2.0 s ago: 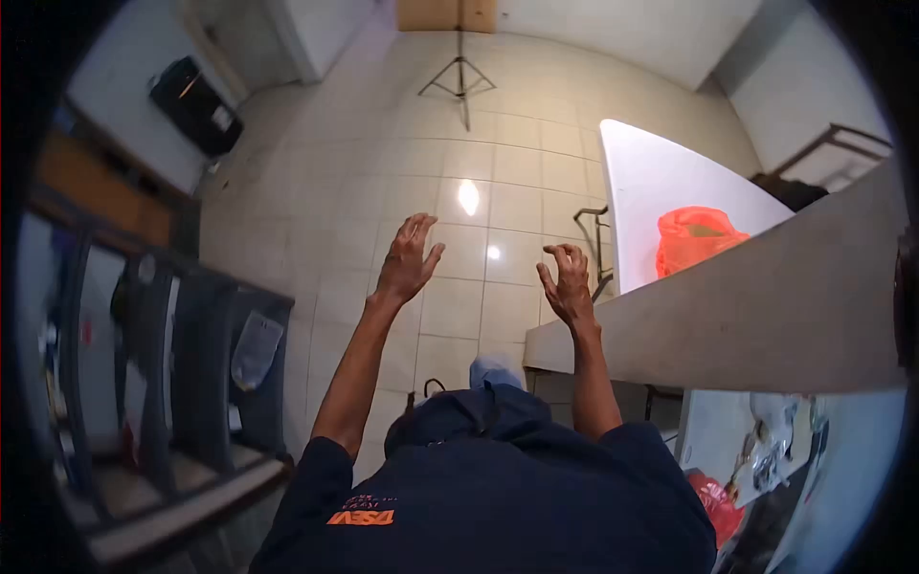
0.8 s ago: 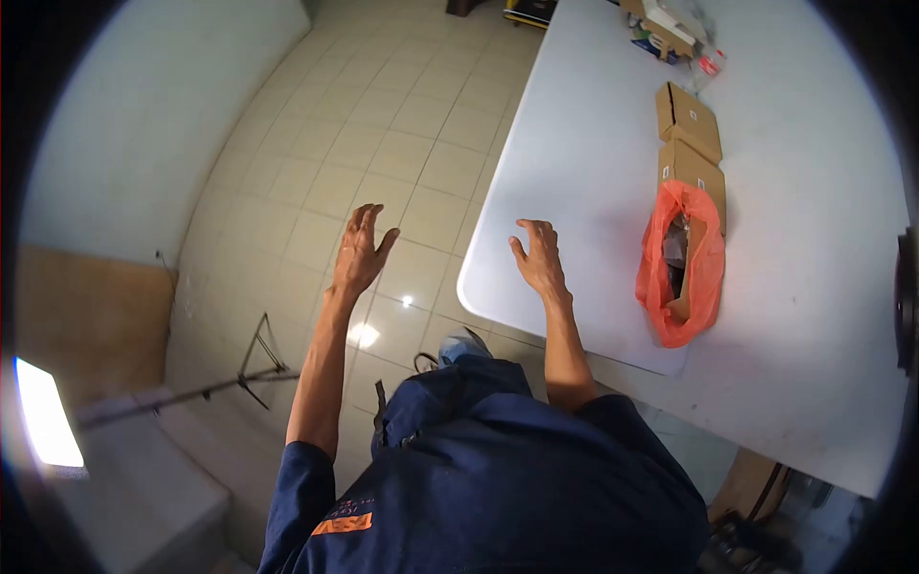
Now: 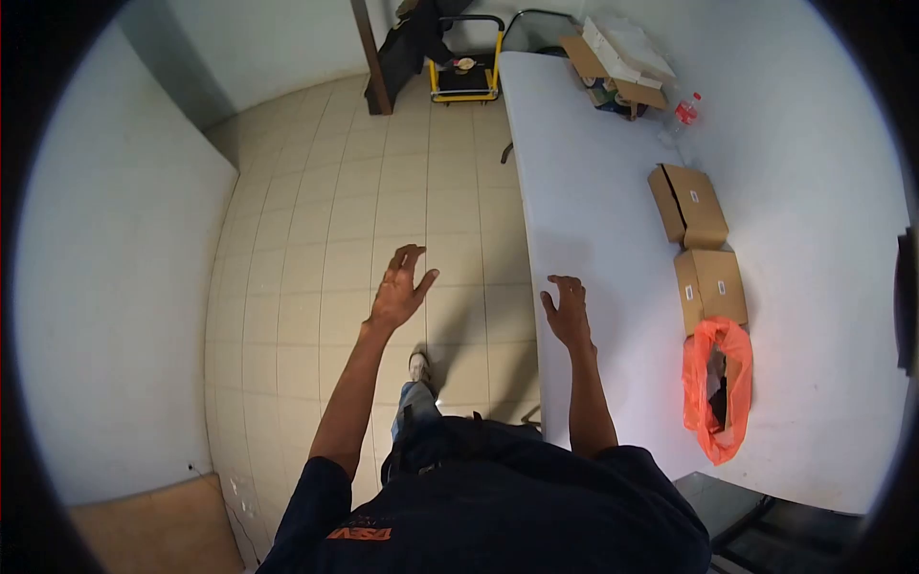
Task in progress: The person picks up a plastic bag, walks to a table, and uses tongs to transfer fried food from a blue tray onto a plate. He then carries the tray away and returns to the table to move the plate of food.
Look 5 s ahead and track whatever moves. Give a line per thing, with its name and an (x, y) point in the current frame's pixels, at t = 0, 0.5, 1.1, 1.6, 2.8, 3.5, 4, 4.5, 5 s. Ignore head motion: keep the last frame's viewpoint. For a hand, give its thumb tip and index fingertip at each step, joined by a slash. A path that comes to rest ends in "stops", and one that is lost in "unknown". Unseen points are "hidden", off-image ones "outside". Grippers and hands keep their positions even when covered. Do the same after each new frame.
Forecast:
clear plastic sheet: hidden hidden hidden hidden (621, 43) (623, 35) (612, 74) (587, 138) (545, 252)
left hand: (435, 271)/(423, 247) (475, 121)/(472, 109) (553, 83)/(551, 80) (585, 58)/(587, 53) (614, 40)/(613, 45) (617, 26)/(622, 32) (607, 62)/(609, 69) (596, 127)/(593, 134) (577, 238)/(570, 245)
right hand: (546, 294)/(553, 277) (550, 190)/(560, 182) (594, 131)/(602, 133) (634, 100)/(629, 109) (634, 76)/(642, 80) (630, 51)/(643, 65) (622, 81)/(629, 96) (589, 149)/(591, 158) (520, 274)/(519, 280)

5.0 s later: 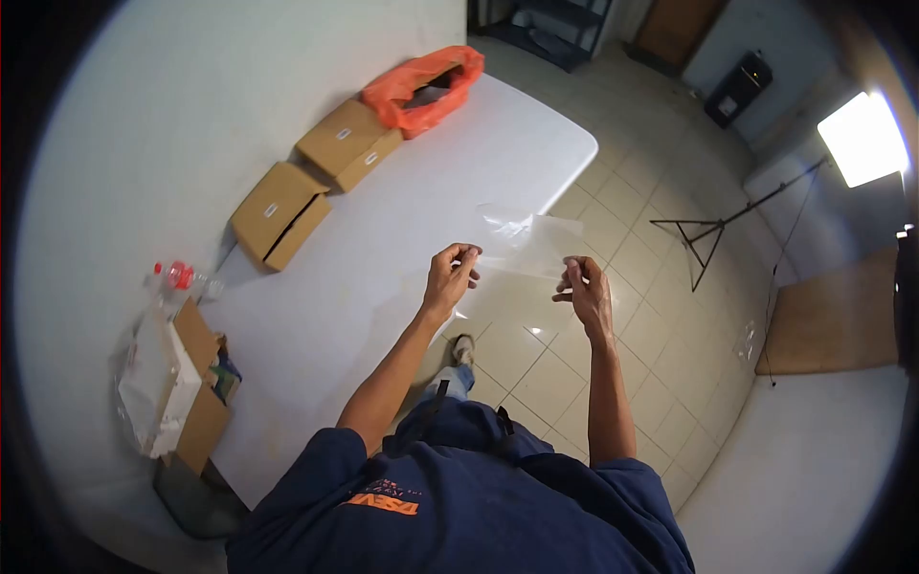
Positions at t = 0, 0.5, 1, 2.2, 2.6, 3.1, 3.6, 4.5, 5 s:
clear plastic sheet: (520, 265) (616, 188) (636, 125) (529, 22) outside outside outside (255, 19) (199, 65)
left hand: (477, 250)/(481, 255) (592, 168)/(588, 176) (617, 101)/(613, 107) (518, 21)/(516, 26) outside/(496, 4) outside outside (266, 19)/(258, 26) (207, 64)/(208, 67)
right hand: (571, 261)/(564, 263) (652, 199)/(646, 206) (660, 118)/(656, 124) (526, 10)/(523, 12) outside outside outside (246, 15)/(245, 18) (190, 62)/(187, 65)

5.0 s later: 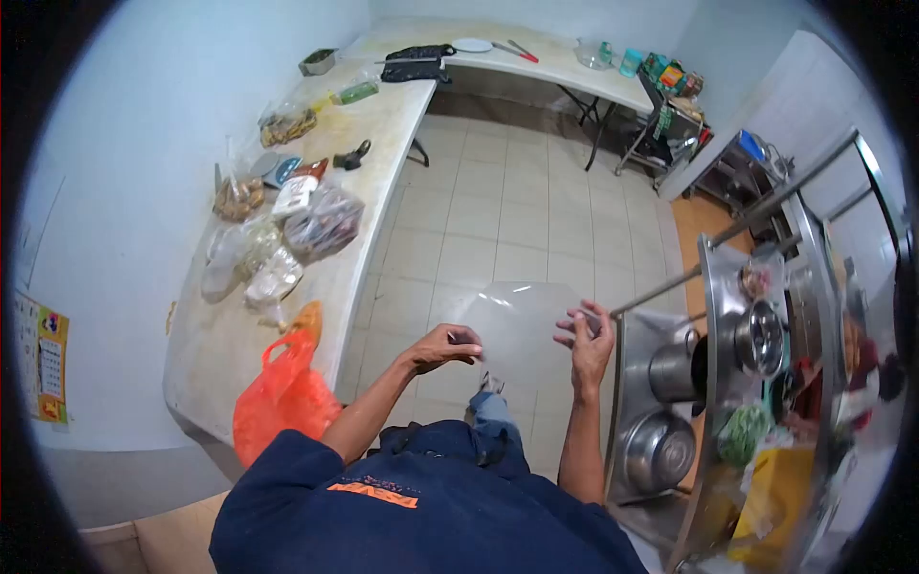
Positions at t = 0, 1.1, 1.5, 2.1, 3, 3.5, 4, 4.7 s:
clear plastic sheet: (517, 333) (496, 32) (506, 19) (478, 14) (474, 24) (478, 23) (480, 21) (503, 18)
metal tongs with red handle: (517, 50) (517, 50) (517, 50) (517, 50) (517, 50) (518, 49) (527, 52) (604, 67)
left hand: (479, 350)/(480, 349) (476, 46)/(482, 48) (482, 39)/(481, 41) (462, 33)/(456, 32) (482, 46)/(478, 40) (487, 47)/(483, 38) (491, 44)/(486, 35) (553, 43)/(549, 38)
right hand: (579, 315)/(584, 302) (510, 66)/(505, 70) (523, 43)/(520, 47) (495, 36)/(496, 37) (497, 39)/(496, 36) (521, 47)/(527, 42) (529, 49)/(535, 49) (597, 63)/(604, 65)

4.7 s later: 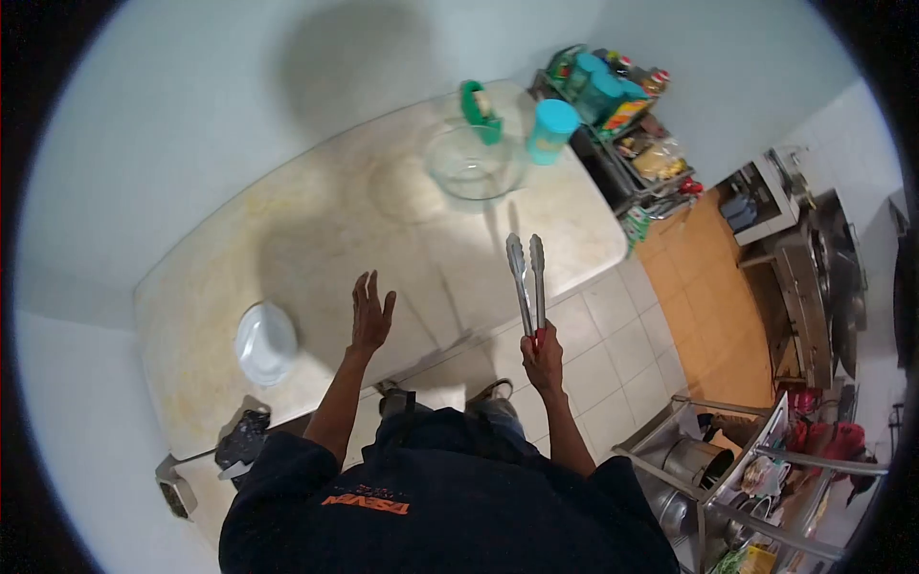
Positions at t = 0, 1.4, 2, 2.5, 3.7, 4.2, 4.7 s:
metal tongs with red handle: (531, 294) (751, 256) (772, 219) (756, 169) (709, 115) (699, 109) (708, 104)
blue plastic tray: hidden (755, 130) (755, 130) (755, 130) (755, 130) (755, 130) (748, 99)
left hand: (394, 293)/(375, 271) (711, 223)/(701, 223) (752, 206)/(744, 205) (749, 171)/(744, 169) (730, 145)/(723, 149) (726, 154)/(723, 157) (715, 127)/(710, 120)
right hand: (527, 337)/(541, 322) (752, 266)/(753, 268) (780, 232)/(777, 236) (768, 182)/(768, 186) (721, 111)/(720, 119) (712, 105)/(712, 113) (725, 117)/(725, 113)

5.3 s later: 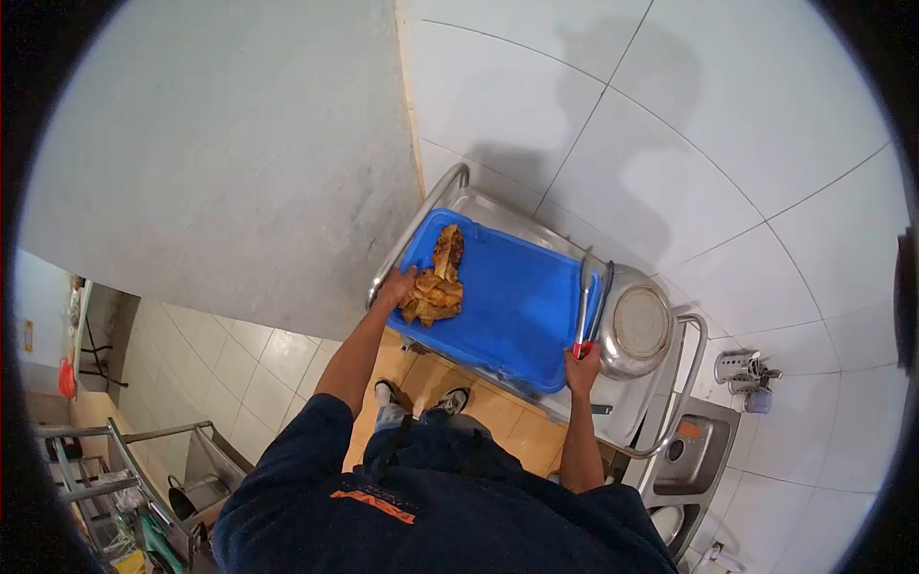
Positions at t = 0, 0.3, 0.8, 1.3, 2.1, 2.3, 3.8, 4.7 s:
metal tongs with red handle: (590, 306) (595, 313) (643, 331) (598, 367) (251, 408) (214, 380) (157, 198) (174, 168)
blue plastic tray: (495, 300) (498, 308) (504, 328) (378, 400) (179, 448) (160, 420) (135, 210) (168, 174)
long piece of fried food: (452, 248) (456, 260) (460, 281) (334, 345) (148, 430) (132, 406) (118, 198) (151, 156)
left hand: (417, 266)/(395, 265) (414, 276)/(398, 285) (409, 306)/(419, 312) (317, 368)/(323, 379) (168, 443)/(175, 451) (152, 422)/(159, 431) (123, 216)/(123, 228) (158, 182)/(158, 185)
right hand: (569, 350)/(581, 348) (582, 356)/(593, 352) (616, 381)/(632, 374) (562, 420)/(582, 411) (266, 451)/(271, 437) (227, 420)/(231, 406) (153, 216)/(156, 208) (169, 180)/(172, 171)

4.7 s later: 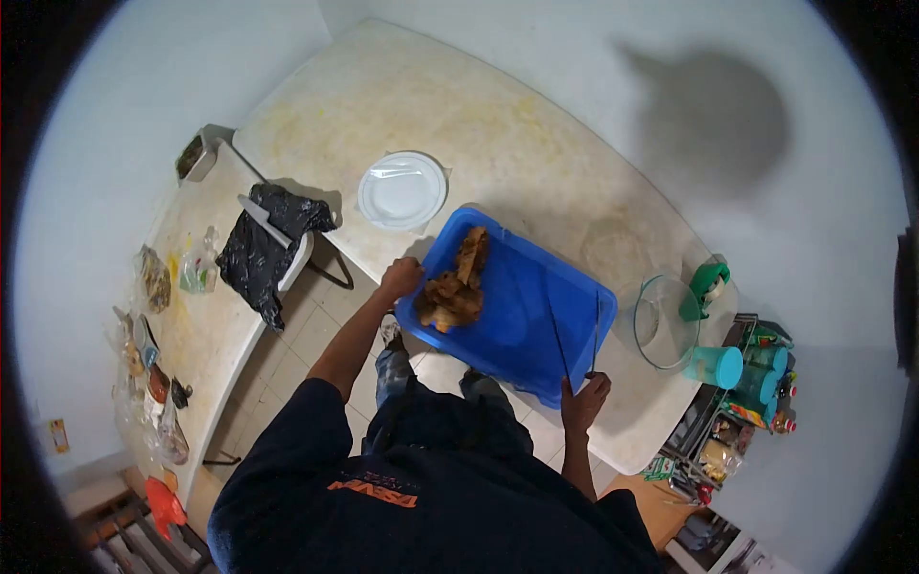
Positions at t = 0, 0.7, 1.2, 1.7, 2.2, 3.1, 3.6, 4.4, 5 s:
metal tongs with red handle: (577, 344) (478, 284) (496, 287) (502, 293) (428, 231) (392, 217) (403, 218) (390, 220) (486, 271)
blue plastic tray: (507, 306) (516, 289) stops
long piece of fried food: (477, 254) (476, 242) (492, 240) (497, 241) (413, 190) (380, 182) stops
left hand: (423, 269)/(415, 269) (377, 232)/(376, 233) (350, 232)/(349, 234) (347, 240)/(347, 236) (346, 261)/(346, 245) (341, 278)/(344, 268) (341, 276)/(342, 267) (339, 277)/(343, 264) (344, 257)/(354, 234)
right hand: (569, 377)/(593, 371) (461, 319)/(488, 316) (487, 322)/(493, 328) (493, 330)/(492, 341) (429, 274)/(435, 282) (390, 248)/(406, 240) (402, 253)/(419, 243) (392, 254)/(408, 259) (474, 304)/(480, 309)

